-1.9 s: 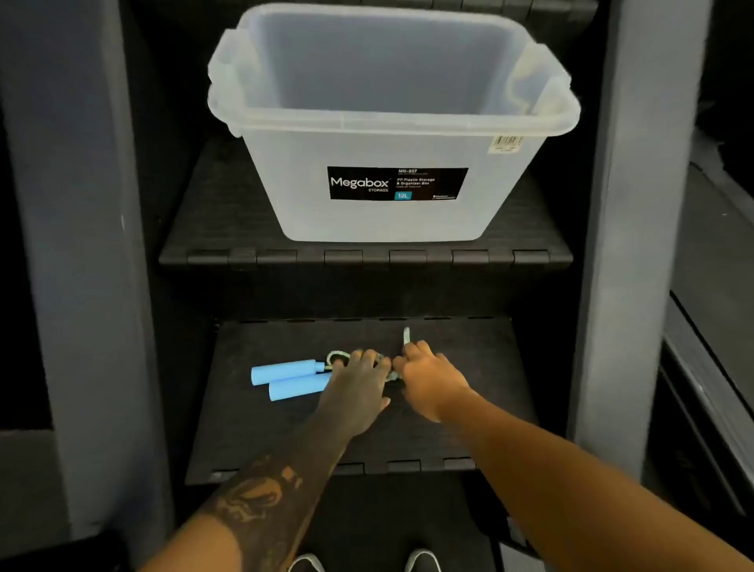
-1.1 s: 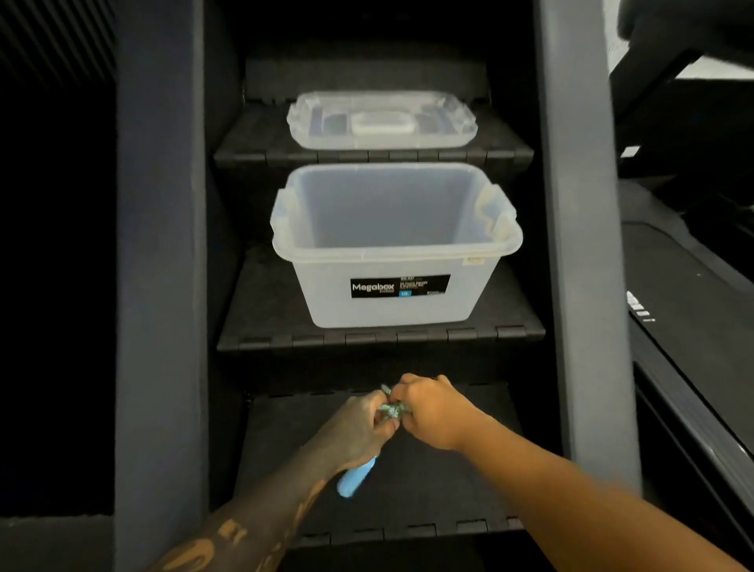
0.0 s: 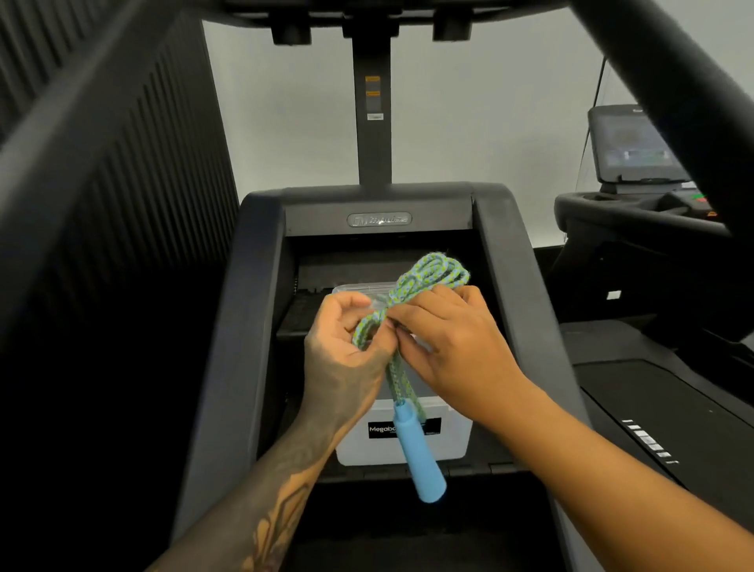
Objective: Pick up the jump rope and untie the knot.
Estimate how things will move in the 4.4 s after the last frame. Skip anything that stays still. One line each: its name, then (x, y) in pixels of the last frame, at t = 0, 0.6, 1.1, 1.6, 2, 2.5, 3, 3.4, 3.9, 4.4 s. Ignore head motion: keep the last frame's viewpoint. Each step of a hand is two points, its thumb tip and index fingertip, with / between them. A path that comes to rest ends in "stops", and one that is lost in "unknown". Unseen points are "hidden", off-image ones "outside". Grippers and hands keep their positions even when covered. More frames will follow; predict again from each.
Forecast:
green jump rope with blue handles: (397, 342) (384, 320) (374, 316) (370, 317) (360, 308) (353, 308) (345, 307) (338, 297) (359, 313) (354, 291)
left hand: (390, 321)/(375, 307) (379, 297)/(374, 289) (371, 296)/(381, 281) (366, 302)/(367, 285) (356, 299)/(358, 281) (369, 296)/(343, 275) (353, 268)/(366, 276) (332, 247)/(351, 269) (358, 260)/(378, 273) (353, 242)/(353, 241)
right hand: (395, 321)/(393, 316) (383, 300)/(386, 295) (383, 304)/(387, 294) (376, 303)/(379, 301) (367, 300)/(370, 297) (369, 290)/(374, 292) (383, 305)/(375, 309) (381, 292)/(404, 319) (372, 248)/(379, 255) (364, 241)/(361, 240)

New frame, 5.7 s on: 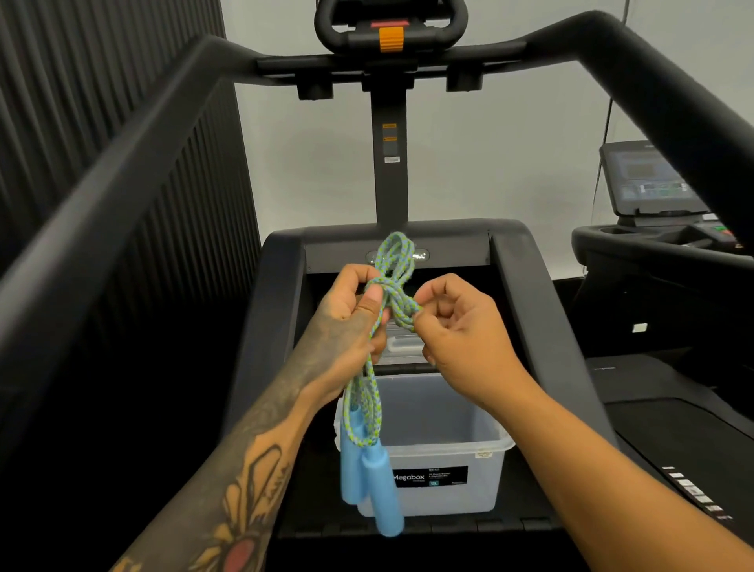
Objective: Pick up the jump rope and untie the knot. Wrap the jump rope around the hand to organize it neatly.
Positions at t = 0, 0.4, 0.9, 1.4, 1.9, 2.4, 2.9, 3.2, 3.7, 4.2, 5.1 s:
green jump rope with blue handles: (379, 342) (379, 374) (373, 348) (348, 329) (360, 369) (366, 330) (382, 313) (389, 342) (375, 374) (394, 337) (436, 359)
left hand: (378, 284)/(386, 291) (401, 314)/(405, 315) (397, 347)/(398, 321) (356, 295)/(356, 309) (396, 309)/(392, 296) (348, 248)/(403, 284) (390, 295)/(392, 300) (365, 265)/(364, 274) (389, 281)/(398, 296) (403, 313)/(403, 314) (367, 289)/(381, 288)
right hand: (411, 312)/(416, 307) (401, 329)/(408, 318) (408, 282)/(415, 305) (459, 374)/(484, 383) (386, 325)/(359, 256) (379, 287)/(402, 281) (411, 224)/(401, 271) (445, 292)/(439, 330) (430, 325)/(431, 307) (407, 280)/(411, 291) (399, 254)/(442, 272)

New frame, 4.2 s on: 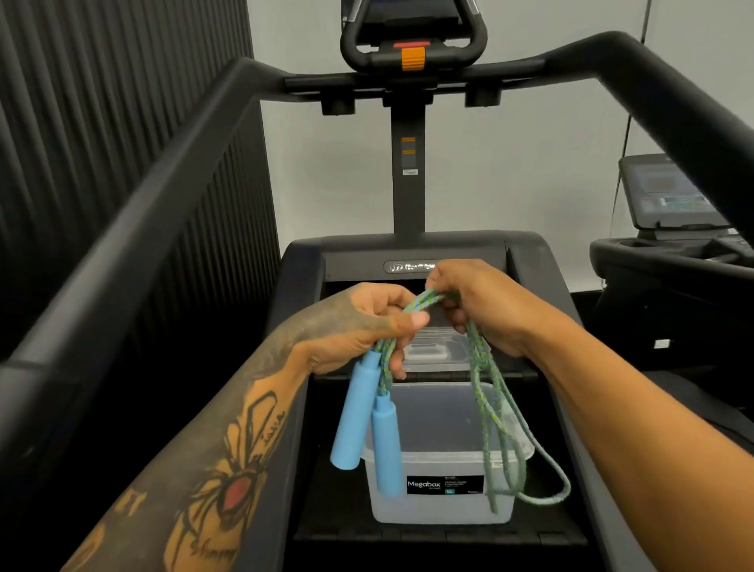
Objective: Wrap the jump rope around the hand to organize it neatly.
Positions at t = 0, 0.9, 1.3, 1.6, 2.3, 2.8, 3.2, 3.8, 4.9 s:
green jump rope with blue handles: (418, 342) (459, 365) (458, 388) (426, 329) (413, 342) (391, 333) (376, 329) (388, 327) (371, 319)
left hand: (428, 319)/(427, 321) (393, 296)/(406, 296) (401, 281)/(392, 292) (404, 279)/(409, 300) (424, 319)/(441, 305) (393, 337)/(435, 309) (414, 327)/(458, 304) (418, 319)/(477, 294) (401, 245)/(449, 282)
right hand: (432, 289)/(435, 299) (424, 264)/(466, 282) (403, 283)/(439, 306) (407, 261)/(423, 294) (378, 281)/(403, 302) (408, 288)/(425, 293) (377, 222)/(382, 241) (377, 218)/(379, 236) (373, 283)/(388, 288)

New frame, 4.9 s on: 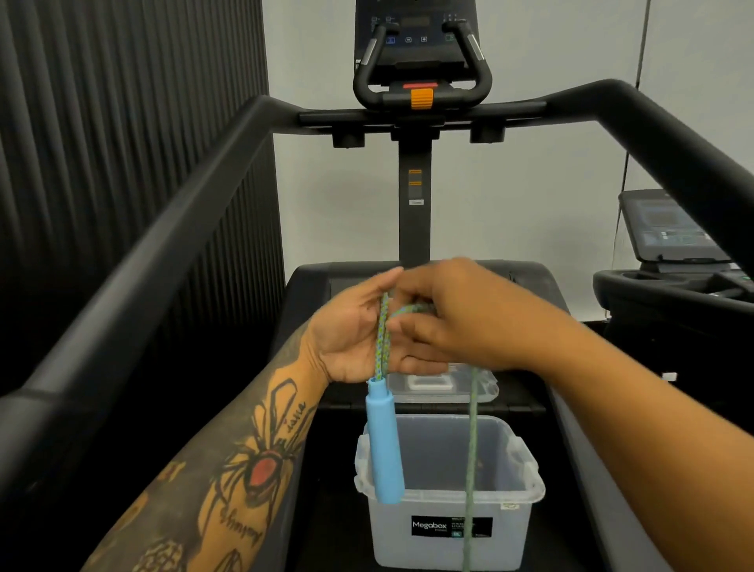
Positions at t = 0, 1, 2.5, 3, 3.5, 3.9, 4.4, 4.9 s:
green jump rope with blue handles: (386, 354) (384, 357) (376, 347) (379, 345) (370, 345) (380, 338) (382, 344) (376, 333)
left hand: (416, 280)/(464, 319) (431, 323)/(475, 343) (416, 305)/(455, 327) (418, 302)/(464, 322) (402, 297)/(442, 312) (405, 273)/(456, 319) (424, 304)/(461, 326) (407, 295)/(451, 307)
right hand: (390, 319)/(405, 324) (380, 275)/(385, 270) (387, 284)/(404, 284) (398, 304)/(394, 312) (379, 412)/(410, 436) (391, 273)/(409, 280) (388, 274)/(399, 286) (391, 377)/(391, 413)

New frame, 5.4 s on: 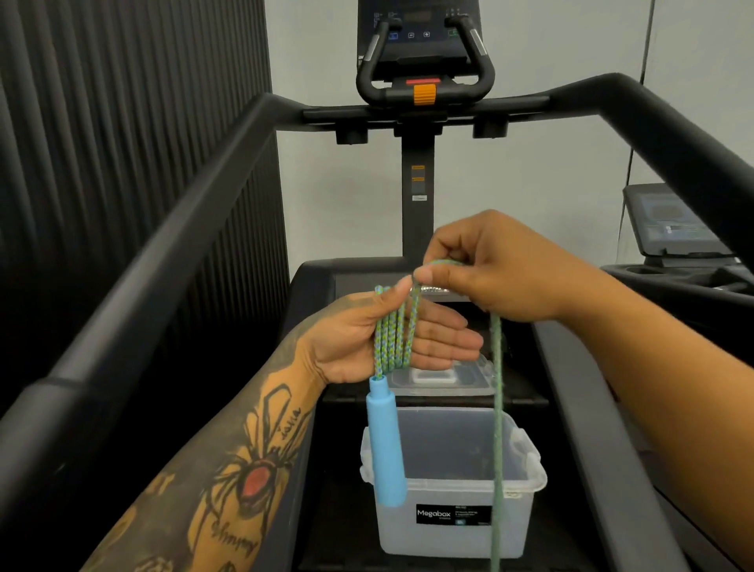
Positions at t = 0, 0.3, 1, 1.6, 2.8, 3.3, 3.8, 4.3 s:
green jump rope with blue handles: (395, 340) (397, 342) (381, 322) (400, 331) (393, 324) (408, 328) (407, 318) (398, 320)
left hand: (426, 285)/(471, 326) (431, 316)/(469, 328) (410, 280)/(449, 292) (425, 286)/(469, 309) (422, 289)/(452, 299) (443, 298)/(470, 313) (433, 283)/(466, 290) (419, 289)/(446, 298)
right hand: (413, 271)/(430, 285) (406, 271)/(417, 285) (395, 371)/(397, 404) (414, 262)/(427, 278) (418, 356)/(444, 383) (426, 256)/(436, 275) (441, 319)/(428, 329) (442, 316)/(458, 341)

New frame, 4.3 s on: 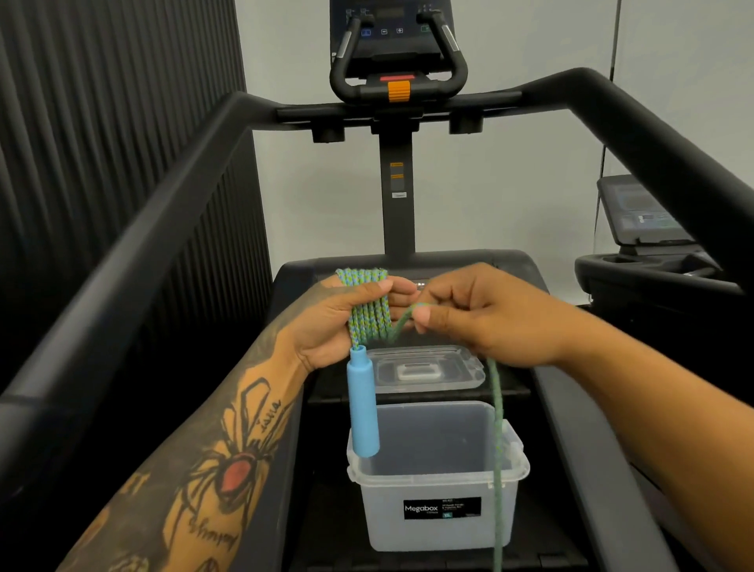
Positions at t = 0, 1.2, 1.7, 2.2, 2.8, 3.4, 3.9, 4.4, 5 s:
green jump rope with blue handles: (370, 318) (378, 328) (372, 316) (383, 317) (382, 309) (395, 314) (404, 311) (388, 307) (401, 320)
left hand: (392, 286)/(418, 295) (412, 299)/(426, 307) (397, 289)/(414, 289) (410, 289)/(423, 295) (399, 279)/(416, 275) (412, 273)/(434, 293) (424, 275)/(444, 288) (398, 270)/(419, 280) (413, 275)/(439, 306)
right hand: (413, 313)/(429, 337) (401, 275)/(410, 301) (406, 341)/(431, 359) (404, 264)/(410, 277) (385, 344)/(399, 376) (410, 254)/(420, 265) (415, 304)/(401, 299) (398, 354)/(403, 378) (400, 260)/(414, 275)

